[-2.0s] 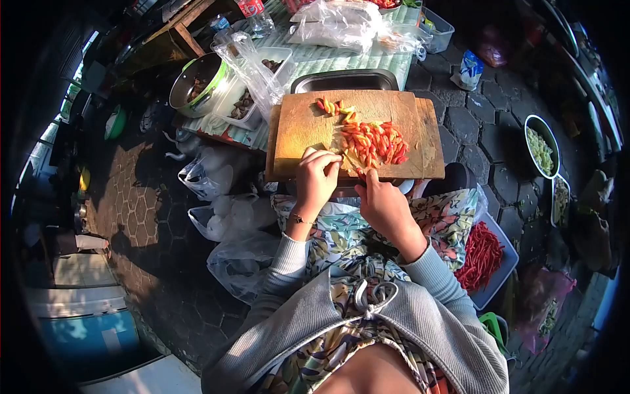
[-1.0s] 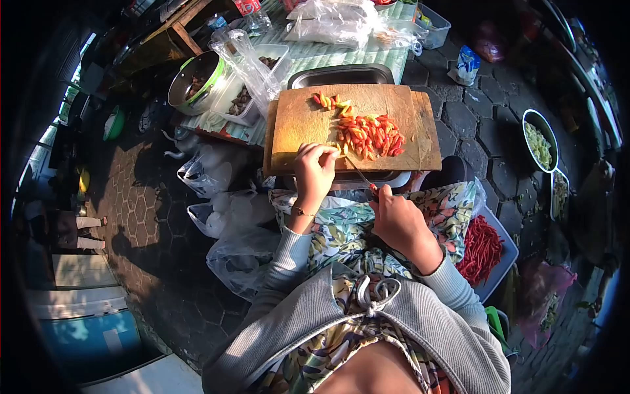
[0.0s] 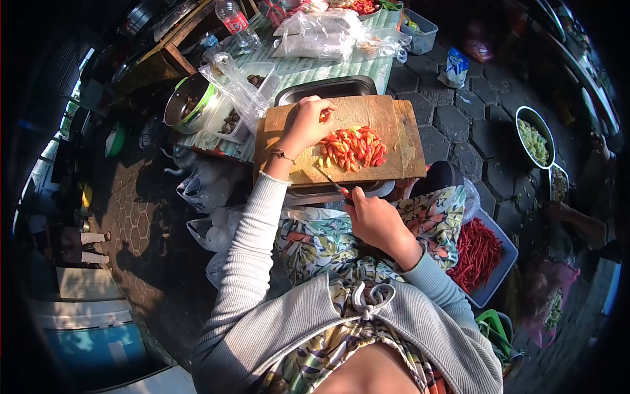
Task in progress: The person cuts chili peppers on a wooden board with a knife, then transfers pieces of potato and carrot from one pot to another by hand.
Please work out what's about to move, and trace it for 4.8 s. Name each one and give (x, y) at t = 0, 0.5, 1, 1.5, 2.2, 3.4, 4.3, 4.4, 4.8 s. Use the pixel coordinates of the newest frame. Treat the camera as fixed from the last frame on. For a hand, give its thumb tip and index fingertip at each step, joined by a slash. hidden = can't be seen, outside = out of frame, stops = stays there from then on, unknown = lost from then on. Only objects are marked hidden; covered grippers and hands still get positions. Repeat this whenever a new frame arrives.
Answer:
red-handled knife: (338, 186) (348, 175) (338, 175) (339, 183) (335, 181) (322, 188) (349, 177) (348, 177) (334, 176)
orange-red chili pepper: (324, 115) (318, 161) (317, 161) (318, 160) (318, 163) hidden hidden hidden hidden
yellow-green chili pepper: hidden hidden hidden hidden hidden (308, 127) (311, 141) (314, 155) (314, 159)
left hand: (331, 116)/(334, 109) (318, 169)/(315, 165) (314, 168)/(314, 165) (315, 169)/(315, 167) (313, 171)/(313, 167) (307, 133)/(304, 126) (308, 148)/(308, 141) (311, 162)/(312, 155) (311, 166)/(308, 157)
right hand: (350, 209)/(361, 200) (352, 192)/(363, 187) (341, 193)/(353, 189) (345, 203)/(358, 199) (339, 199)/(350, 195) (332, 207)/(344, 202) (353, 195)/(364, 191) (352, 193)/(364, 191) (337, 192)/(349, 189)

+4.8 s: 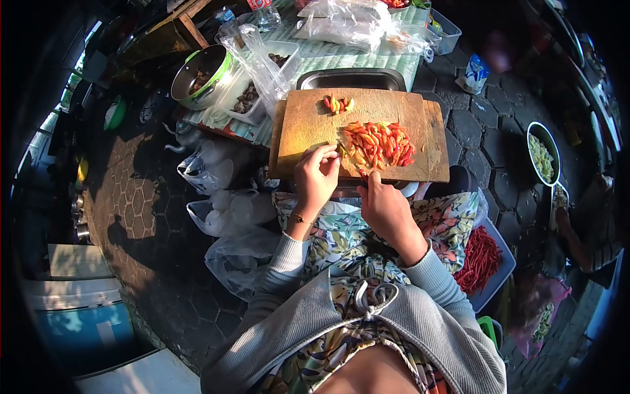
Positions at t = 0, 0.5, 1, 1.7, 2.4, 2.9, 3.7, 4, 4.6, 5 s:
red-handled knife: (360, 171) (355, 174) (365, 178) (355, 174) (357, 180) (358, 178) (359, 175) (359, 174) (368, 185) (359, 178)
yellow-orange chili pepper: hidden hidden hidden hidden (330, 103) (336, 103) (344, 156) stops
left hand: (336, 158)/(335, 148) (337, 159)/(332, 151) (338, 156)/(329, 148) (337, 158)/(327, 152) (321, 117)/(312, 109) (332, 111)/(330, 109) (342, 166)/(339, 162) stops
right hand: (363, 189)/(374, 187) (356, 191)/(368, 187) (370, 198)/(382, 196) (355, 190)/(367, 186) (364, 202)/(377, 199) (364, 197)/(376, 193) (361, 188)/(373, 186) (360, 187)/(372, 184) (373, 206)/(386, 203) (363, 196)/(374, 193)

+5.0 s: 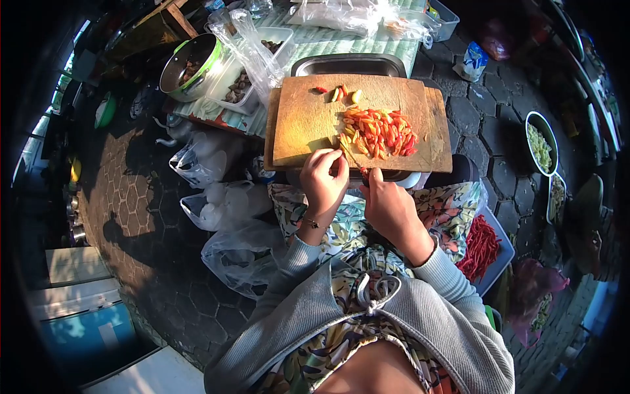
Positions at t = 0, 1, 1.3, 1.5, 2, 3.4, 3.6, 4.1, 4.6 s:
red-handled knife: (360, 168) (367, 172) (363, 168) (368, 170) (372, 164) (359, 162) (357, 162) (372, 173) (369, 166)
plump pale yellow chili pepper: (356, 97) (356, 97) (357, 95) (352, 107) (337, 140) (339, 145) (339, 143) (342, 143) hidden
left hand: (341, 158)/(338, 153) (319, 141)/(316, 131) (361, 96)/(354, 96) (360, 97)/(356, 93) (339, 143)/(332, 141) (336, 150)/(336, 150) (337, 150)/(335, 150) (338, 149)/(335, 148) (335, 99)/(331, 96)
right hand: (364, 188)/(376, 184) (376, 196)/(387, 191) (370, 189)/(381, 185) (375, 190)/(387, 185) (375, 179)/(385, 175) (361, 177)/(374, 171) (357, 177)/(370, 172) (380, 195)/(392, 191) (373, 183)/(385, 177)

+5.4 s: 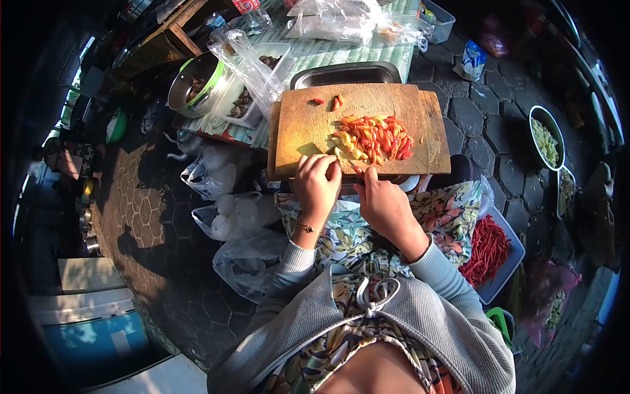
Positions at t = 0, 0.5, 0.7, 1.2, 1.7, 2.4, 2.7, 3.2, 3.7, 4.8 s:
red-handled knife: (356, 169) (351, 172) (353, 177) (352, 179) (354, 173) (354, 173) (352, 172) (370, 181) (363, 170) (352, 170)
short red chili pepper: (317, 101) (317, 101) (317, 101) (317, 101) (312, 105) (340, 158) (338, 158) (330, 153) hidden hidden
slender red chili pepper: (336, 104) (336, 104) (336, 104) (336, 104) (336, 104) (336, 104) (336, 104) (336, 104) (333, 102) (336, 157)
left hand: (336, 162)/(334, 159) (333, 163)/(328, 163) (334, 161)/(324, 165) (307, 133)/(302, 130) (316, 107)/(315, 105) (336, 162)/(334, 158) (335, 161)/(331, 159) (325, 152)/(320, 149) (337, 104)/(334, 99) (333, 164)/(329, 161)
right hand: (361, 186)/(372, 182) (354, 190)/(365, 186) (359, 197)/(371, 193) (362, 200)/(375, 193) (361, 191)/(373, 186) (357, 186)/(369, 184) (355, 188)/(366, 185) (377, 203)/(390, 198) (368, 187)/(380, 184) (354, 186)/(367, 184)

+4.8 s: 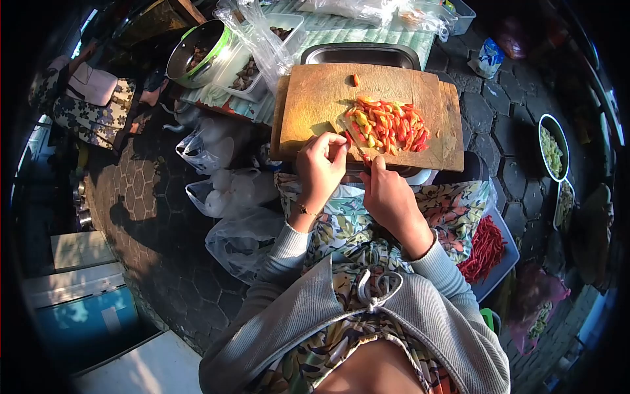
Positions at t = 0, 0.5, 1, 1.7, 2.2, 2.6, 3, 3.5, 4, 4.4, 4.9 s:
red-handled knife: (364, 158) (365, 163) (388, 179) (378, 162) (371, 162) (365, 161) (360, 159) (382, 181) (387, 153) (475, 147) (571, 210)
small orange chili pepper: (355, 80) (355, 80) (355, 80) (352, 81) (352, 141) (348, 145) (346, 146) (350, 141) hidden hidden hidden
left hand: (343, 148)/(339, 145) (345, 146)/(332, 141) (334, 141)/(324, 126) (350, 83)/(348, 81) (350, 149)/(347, 143) (346, 149)/(343, 145) (343, 150)/(343, 147) (344, 146)/(343, 144) (311, 152)/(303, 141) (429, 209)/(440, 196) (466, 192)/(467, 185)
right hand: (365, 174)/(378, 174) (369, 184)/(381, 179) (391, 201)/(405, 197) (379, 181)/(393, 175) (376, 180)/(388, 177) (368, 179)/(381, 178) (363, 180)/(375, 179) (387, 200)/(400, 196) (386, 171)/(397, 166) (469, 167)/(472, 173) (565, 223)/(555, 211)

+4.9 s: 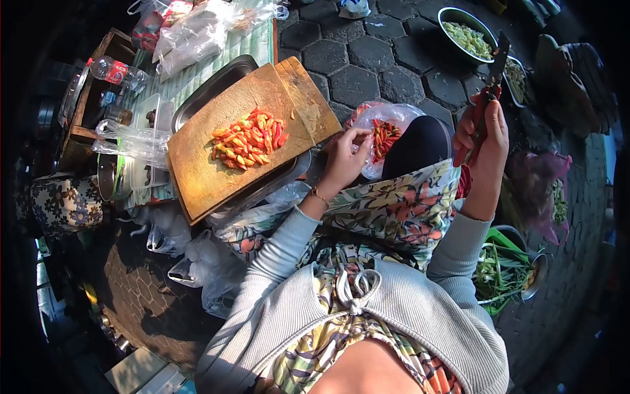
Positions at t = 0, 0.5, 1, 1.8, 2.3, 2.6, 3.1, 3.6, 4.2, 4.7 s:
red-handled knife: (494, 81) (477, 71) (459, 66) (447, 60) (466, 70) (473, 76) (476, 77) (479, 84) (463, 84) (427, 87)
handful of red and orange chilies: hidden hidden hidden hidden (389, 138) (382, 137) (380, 133) (356, 131) (184, 130) (193, 140)
left hand: (370, 142)/(370, 135) (394, 149)/(390, 130) (391, 158)/(398, 137) (384, 142)/(385, 131) (397, 136)/(390, 133) (388, 129)/(387, 133) (393, 139)/(388, 128) (375, 155)/(375, 125) (196, 143)/(176, 124) (199, 146)/(183, 134)
right hand: (497, 102)/(474, 96) (486, 88)/(461, 73) (469, 76)/(445, 67) (458, 69)/(431, 63) (476, 80)/(451, 73) (482, 85)/(459, 78) (483, 87)/(462, 79) (486, 88)/(465, 82) (466, 92)/(445, 85) (438, 103)/(413, 98)

